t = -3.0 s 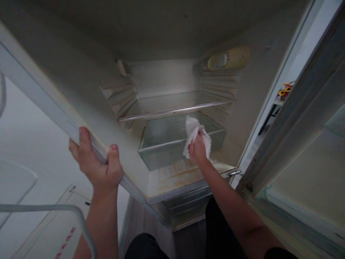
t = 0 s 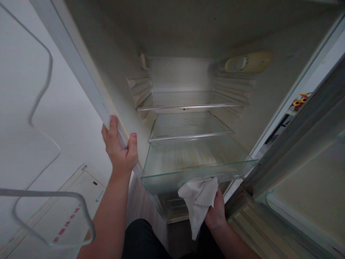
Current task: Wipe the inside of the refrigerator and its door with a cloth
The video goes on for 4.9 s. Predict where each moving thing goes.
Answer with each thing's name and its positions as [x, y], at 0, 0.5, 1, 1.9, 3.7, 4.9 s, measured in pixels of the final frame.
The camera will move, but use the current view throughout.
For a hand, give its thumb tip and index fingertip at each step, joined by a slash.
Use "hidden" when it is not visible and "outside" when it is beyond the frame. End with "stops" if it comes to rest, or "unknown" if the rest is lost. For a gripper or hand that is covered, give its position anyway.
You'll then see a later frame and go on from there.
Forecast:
white cleaning cloth: [198, 199] [184, 226] [153, 138] hidden [159, 186] hidden
clear plastic crisper drawer: [195, 165] [189, 169] stops
right hand: [209, 181]/[204, 183] [197, 195]/[188, 200] [192, 128]/[188, 134] unknown

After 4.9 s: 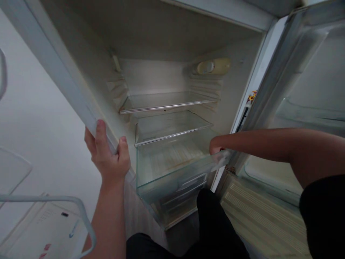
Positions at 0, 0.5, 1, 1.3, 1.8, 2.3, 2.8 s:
white cleaning cloth: hidden [201, 164] [159, 186] [163, 161] [149, 158] [175, 161] [205, 165]

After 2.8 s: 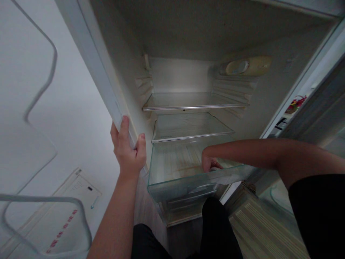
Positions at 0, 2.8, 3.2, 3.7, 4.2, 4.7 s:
white cleaning cloth: [220, 175] hidden [222, 160] [219, 172] [193, 157] [192, 156]
clear plastic crisper drawer: [194, 168] [194, 168] [194, 168] [194, 168] [192, 144] [192, 139]
left hand: [144, 137]/[125, 118] [147, 138]/[126, 117] [146, 139]/[124, 118] [147, 140]/[122, 119] [145, 140]/[120, 120] [147, 142]/[129, 125]

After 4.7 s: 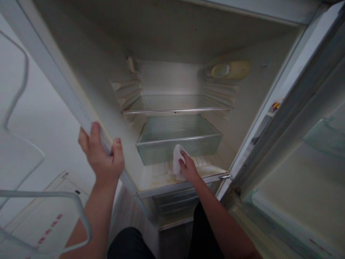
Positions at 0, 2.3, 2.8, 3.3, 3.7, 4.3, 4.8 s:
white cleaning cloth: [178, 160] hidden hidden hidden outside outside outside
clear plastic crisper drawer: [179, 142] [174, 148] stops
upper refrigerator door with clear racks: [313, 165] [313, 165] [313, 165] [313, 165] [313, 165] outside outside
left hand: [123, 147]/[99, 131] [253, 223]/[269, 208] [250, 223]/[264, 208] [251, 226]/[264, 206] [252, 226]/[265, 207] stops

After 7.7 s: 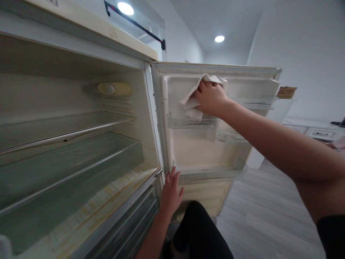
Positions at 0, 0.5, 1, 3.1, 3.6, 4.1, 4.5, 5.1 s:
white cleaning cloth: [197, 95] [187, 112] [176, 113] hidden hidden hidden [250, 85] [243, 85]
upper refrigerator door with clear racks: [212, 124] [214, 124] [212, 124] [215, 125] [215, 124] [209, 129] [205, 128] [202, 127]
left hand: [181, 187]/[180, 173] [181, 187]/[180, 173] [181, 187]/[180, 172] [179, 189]/[177, 175] [178, 188]/[177, 175] [177, 186]/[174, 176] [182, 184]/[179, 173] [189, 181]/[186, 173]
right hand: [200, 102]/[199, 96] [192, 116]/[192, 115] [178, 115]/[174, 117] unknown

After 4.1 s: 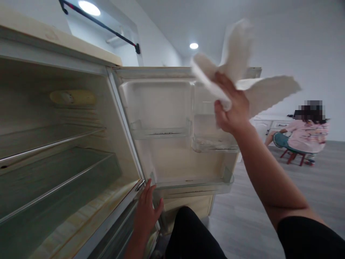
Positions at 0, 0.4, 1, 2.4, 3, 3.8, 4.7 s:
white cleaning cloth: hidden [214, 90] [210, 90] hidden [213, 104] [219, 113] [204, 104]
upper refrigerator door with clear racks: [189, 132] [184, 132] stops
left hand: [160, 197]/[156, 186] [165, 194]/[161, 182] [172, 189]/[169, 181] [172, 189]/[169, 181] [171, 190]/[168, 183] [167, 193]/[165, 187] [168, 190]/[167, 184]

